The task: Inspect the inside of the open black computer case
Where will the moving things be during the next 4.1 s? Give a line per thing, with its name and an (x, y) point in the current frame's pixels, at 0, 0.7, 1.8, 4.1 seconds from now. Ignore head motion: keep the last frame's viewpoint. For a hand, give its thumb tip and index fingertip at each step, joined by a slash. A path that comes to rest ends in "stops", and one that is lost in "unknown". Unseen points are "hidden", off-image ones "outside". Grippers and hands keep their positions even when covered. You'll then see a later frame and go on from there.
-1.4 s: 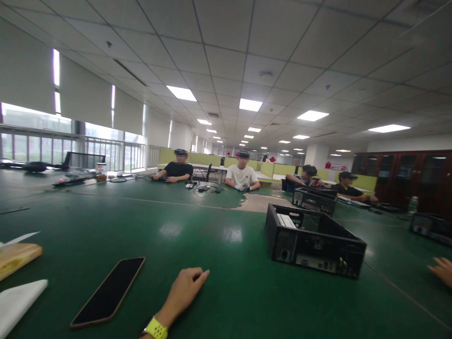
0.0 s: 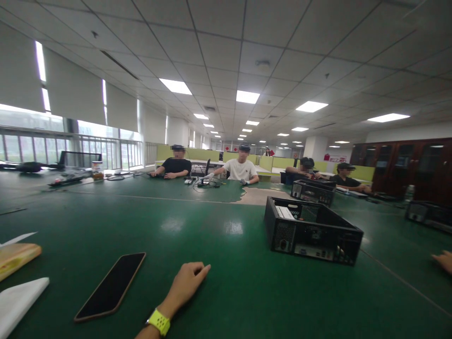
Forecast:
right hand: (443, 247)/(444, 260) (442, 234)/(447, 257) outside/(434, 240) unknown

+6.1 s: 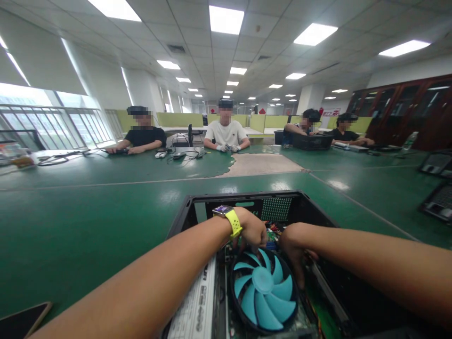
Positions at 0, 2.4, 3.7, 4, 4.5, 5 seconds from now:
open black computer case with teal fan: (258, 268) (247, 215) (227, 151) stops
open black computer case with black fan and colored wires: hidden hidden hidden outside (337, 308) (351, 338)
left hand: (262, 268)/(258, 261) (202, 232)/(200, 207) (173, 224)/(162, 193) (259, 225)/(240, 189) (274, 231)/(259, 205) (274, 226)/(259, 208)
right hand: (291, 277)/(288, 263) (263, 240)/(253, 212) unknown

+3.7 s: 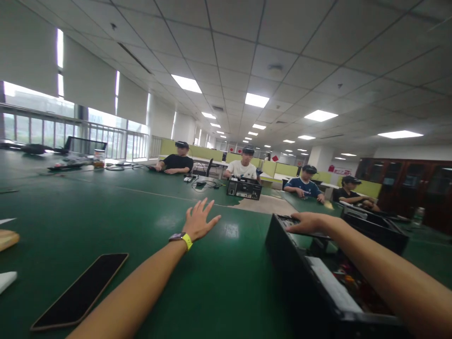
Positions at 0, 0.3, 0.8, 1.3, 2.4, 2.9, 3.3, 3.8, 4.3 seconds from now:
open black computer case with black fan and colored wires: hidden (293, 274) (295, 270) (295, 272) (294, 278) (293, 277) (291, 275) (299, 282) (307, 286)
left hand: (219, 215)/(214, 201) (259, 223)/(252, 208) (267, 239)/(261, 223) (268, 235)/(260, 224) (267, 233)/(262, 224) (270, 231)/(264, 221) unknown

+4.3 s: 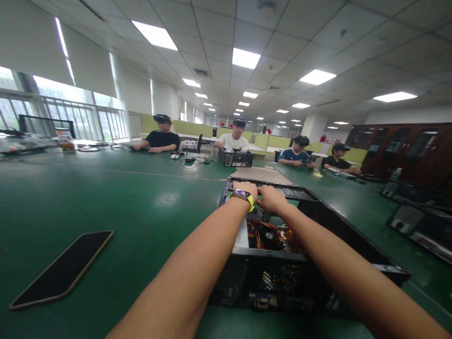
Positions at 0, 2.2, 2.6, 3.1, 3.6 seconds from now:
open black computer case with black fan and colored wires: (290, 243) (250, 185) (238, 164) stops
open black computer case with teal fan: hidden hidden hidden (388, 198) (349, 208)
left hand: (258, 198)/(253, 194) (224, 187)/(226, 180) (223, 194)/(226, 194) (211, 217)/(205, 226) (205, 208)/(197, 219)
right hand: (255, 200)/(256, 196) (258, 192)/(260, 186) (223, 191)/(223, 185) unknown

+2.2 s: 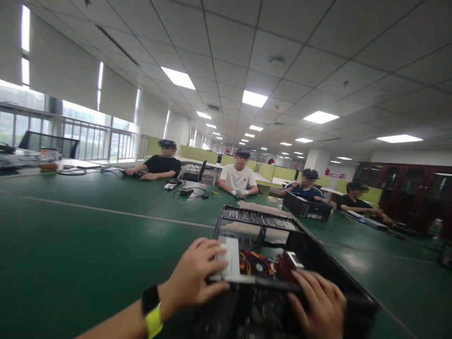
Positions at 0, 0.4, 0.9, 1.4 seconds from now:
open black computer case with black fan and colored wires: (272, 268) (249, 216) stops
left hand: (226, 283)/(231, 262) (223, 281)/(228, 277) outside outside
right hand: (289, 288)/(289, 270) (223, 280)/(224, 261) unknown

